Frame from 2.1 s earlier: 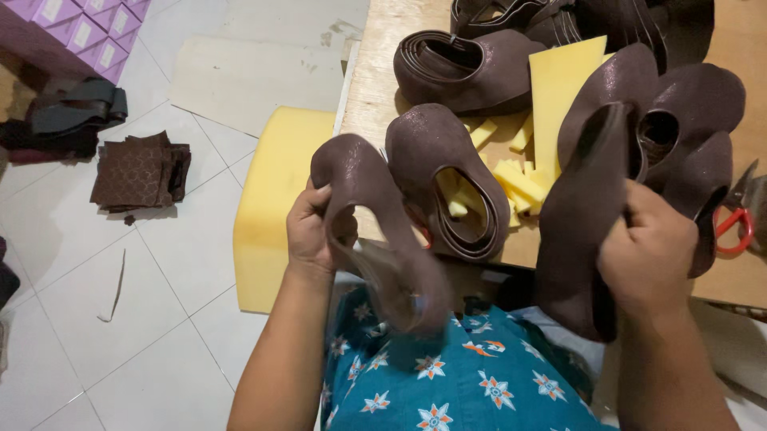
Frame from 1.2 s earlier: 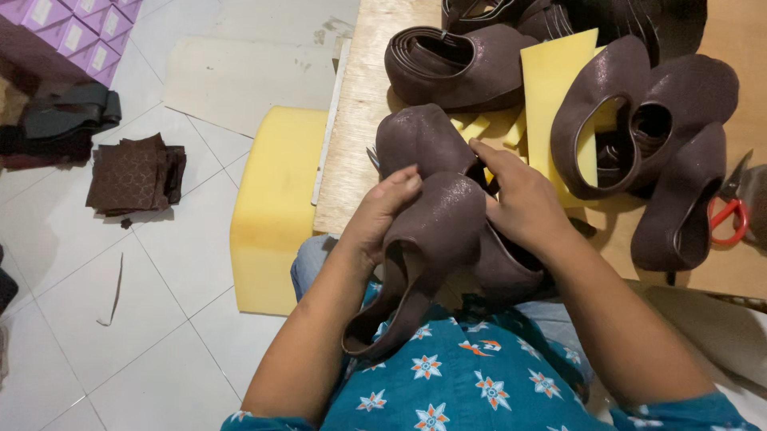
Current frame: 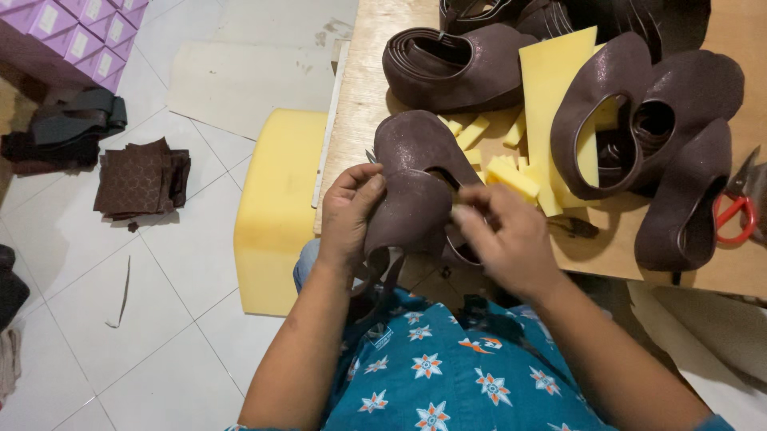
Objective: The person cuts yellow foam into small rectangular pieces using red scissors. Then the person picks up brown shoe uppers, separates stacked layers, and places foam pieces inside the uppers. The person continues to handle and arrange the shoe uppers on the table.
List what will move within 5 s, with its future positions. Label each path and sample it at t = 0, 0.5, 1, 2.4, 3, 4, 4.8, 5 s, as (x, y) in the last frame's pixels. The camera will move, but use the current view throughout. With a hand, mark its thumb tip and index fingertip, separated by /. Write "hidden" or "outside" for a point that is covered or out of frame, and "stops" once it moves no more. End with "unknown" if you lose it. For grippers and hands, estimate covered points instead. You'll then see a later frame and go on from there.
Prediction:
brown shoe upper: (401, 233) (407, 228) (448, 219) (448, 181) hidden hidden hidden hidden
stack of brown shoe uppers: (436, 180) (436, 180) (436, 180) (445, 180) (469, 191) (482, 198) (476, 190) (447, 177)
left hand: (377, 180)/(380, 168) (342, 166)/(355, 160) (381, 194)/(368, 176) (416, 200)/(413, 188) (441, 213)/(469, 181) (441, 197)/(474, 192) (438, 199)/(453, 180) (406, 193)/(439, 181)
right hand: (459, 223)/(460, 210) (436, 271)/(432, 268) (510, 221)/(499, 222) (462, 261)/(455, 206) (504, 240)/(498, 214) (505, 246)/(494, 200) (484, 253)/(489, 198) (454, 264)/(458, 198)

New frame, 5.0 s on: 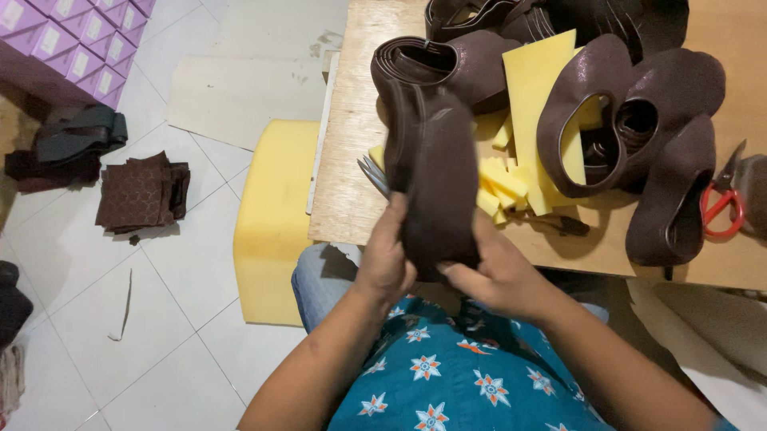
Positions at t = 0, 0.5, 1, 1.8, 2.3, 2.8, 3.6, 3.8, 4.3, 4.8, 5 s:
stack of brown shoe uppers: (434, 180) (371, 155) (364, 166) (384, 180) (372, 180) (360, 174) stops
thick stack of brown shoe uppers: (439, 65) (439, 65) (439, 65) (448, 71) (460, 25) (503, 142) (477, 185) (488, 214) (492, 211) (496, 219) (494, 220)
left hand: (397, 198)/(430, 185) (308, 190)/(310, 179) (353, 189)/(322, 169) (362, 182)/(323, 165) (346, 184)/(303, 166) (404, 191)/(386, 151) (472, 216)/(435, 141) (475, 231)/(456, 163) (484, 243)/(452, 168) (485, 247)/(466, 177) (485, 248)/(465, 180)
right hand: (447, 266)/(448, 201) (374, 193)/(365, 169) (380, 237)/(370, 199) (410, 122)/(428, 69) (462, 111)/(465, 46) (530, 250)/(502, 221) (530, 258)/(500, 231) (527, 215)/(547, 160) (510, 216)/(542, 159) (508, 216)/(543, 177) (516, 213)/(541, 190)

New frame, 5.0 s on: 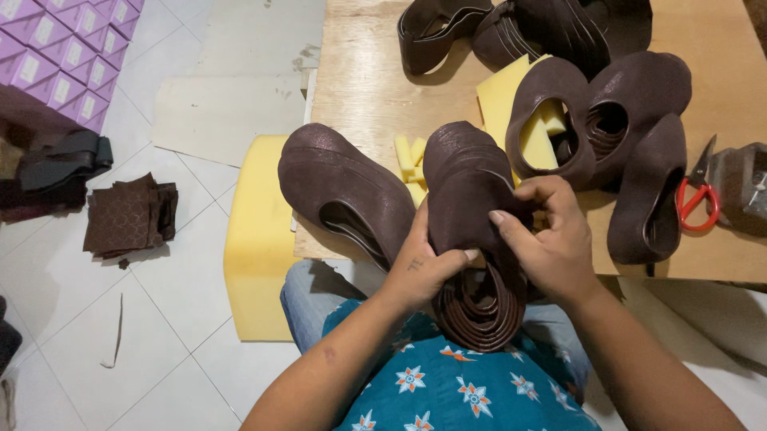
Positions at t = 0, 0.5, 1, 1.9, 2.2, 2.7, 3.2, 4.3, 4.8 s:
left hand: (470, 256)/(448, 189) (470, 255)/(446, 188) (471, 263)/(453, 198) (472, 264)/(458, 192) (470, 261)/(454, 207) (462, 262)/(460, 225) (465, 270)/(465, 219) (458, 268)/(465, 229) (479, 276)/(468, 212)
right hand: (499, 219)/(521, 195) (472, 281)/(475, 269) (470, 250)/(515, 179) (508, 250)/(511, 231) (480, 284)/(476, 266) (478, 247)/(516, 183) (495, 226)/(507, 184) (477, 246)/(521, 173) (524, 228)/(530, 196)

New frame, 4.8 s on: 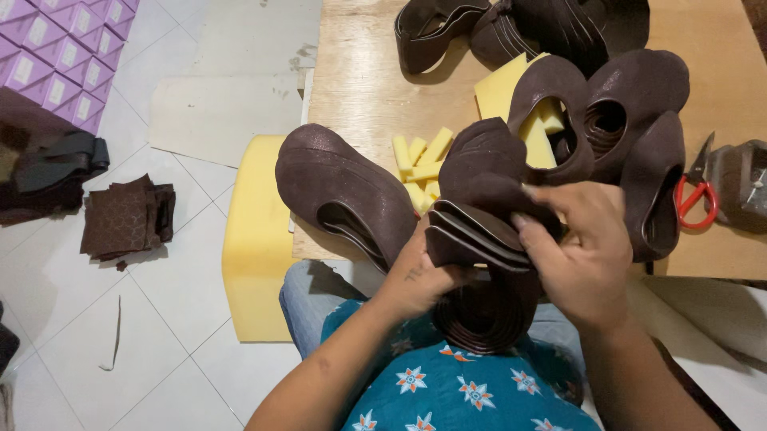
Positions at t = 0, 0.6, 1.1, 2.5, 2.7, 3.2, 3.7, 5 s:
thick stack of brown shoe uppers: (483, 233) (481, 238) (484, 235) (497, 253) (493, 253) (486, 252) (486, 255) (479, 248)
left hand: (478, 275)/(467, 212) (470, 279)/(463, 222) (480, 279)/(459, 202) (501, 288)/(471, 227) (484, 271)/(470, 223) (452, 231)/(466, 219) (441, 246)/(443, 217) (433, 215)/(462, 211)
right hand: (523, 227)/(529, 195) (505, 240)/(523, 182) (504, 214)/(531, 176) (496, 237)/(513, 186) (500, 238)/(513, 189) (512, 292)/(494, 253) (542, 299)/(511, 267) (537, 292)/(515, 274)

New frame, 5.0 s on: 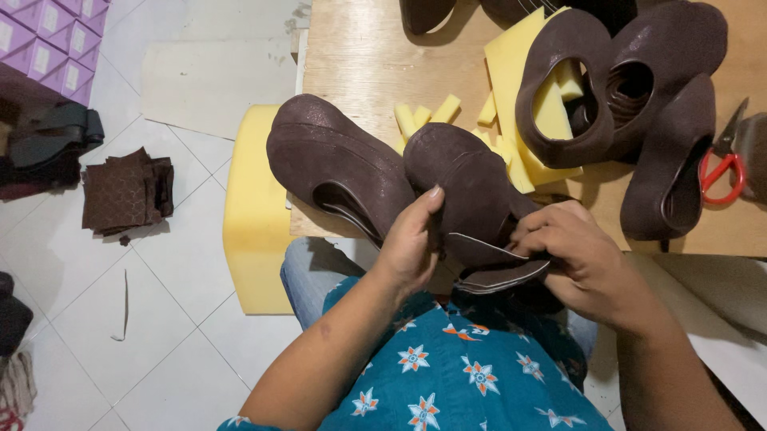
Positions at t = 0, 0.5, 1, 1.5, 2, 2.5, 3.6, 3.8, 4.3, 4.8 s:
thick stack of brown shoe uppers: (485, 227) (515, 243) (542, 196) (683, 225) (714, 121) (718, 112) outside stops
small stack of brown shoe uppers: hidden (468, 145) (470, 137) (485, 176) (451, 159) (389, 155) (426, 157) (469, 151) outside (733, 18)
left hand: (437, 190)/(467, 186) (464, 201)/(479, 194) (460, 191)/(472, 188) (478, 211)/(482, 183) (427, 229)/(445, 186) (392, 253)/(410, 229) (431, 243)/(450, 218) (469, 231)/(486, 201) unknown
right hand: (545, 272)/(523, 253) (557, 208)/(563, 175) (589, 122)/(616, 100) (683, 162)/(660, 135) outside (766, 53)/outside (680, 166)/(685, 141) (527, 260)/(526, 197) (726, 68)/outside (693, 62)/(729, 36)

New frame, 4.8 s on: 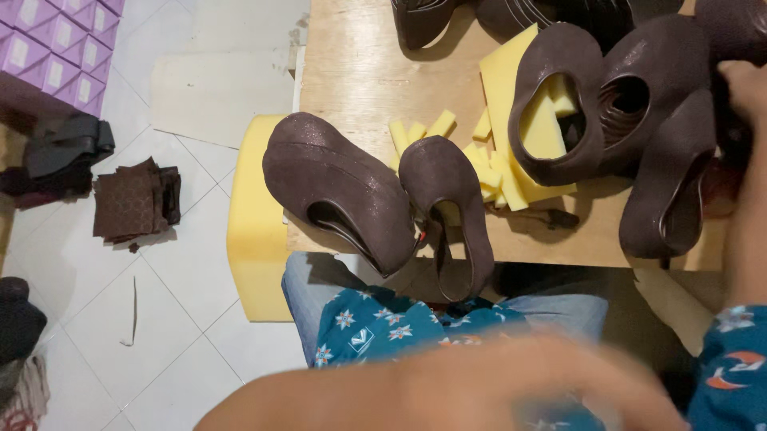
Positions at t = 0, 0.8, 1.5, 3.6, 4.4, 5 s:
nested pair of brown shoe uppers: (425, 19) (425, 19) (425, 19) (425, 19) (448, 6) (449, 220)
left hand: outside (441, 229)/(431, 190) (433, 190)/(436, 162) unknown
right hand: (695, 71)/(731, 44) (473, 255)/(506, 212) (510, 249)/(510, 221) (535, 33)/outside (481, 52)/(472, 38) (493, 247)/(482, 227)

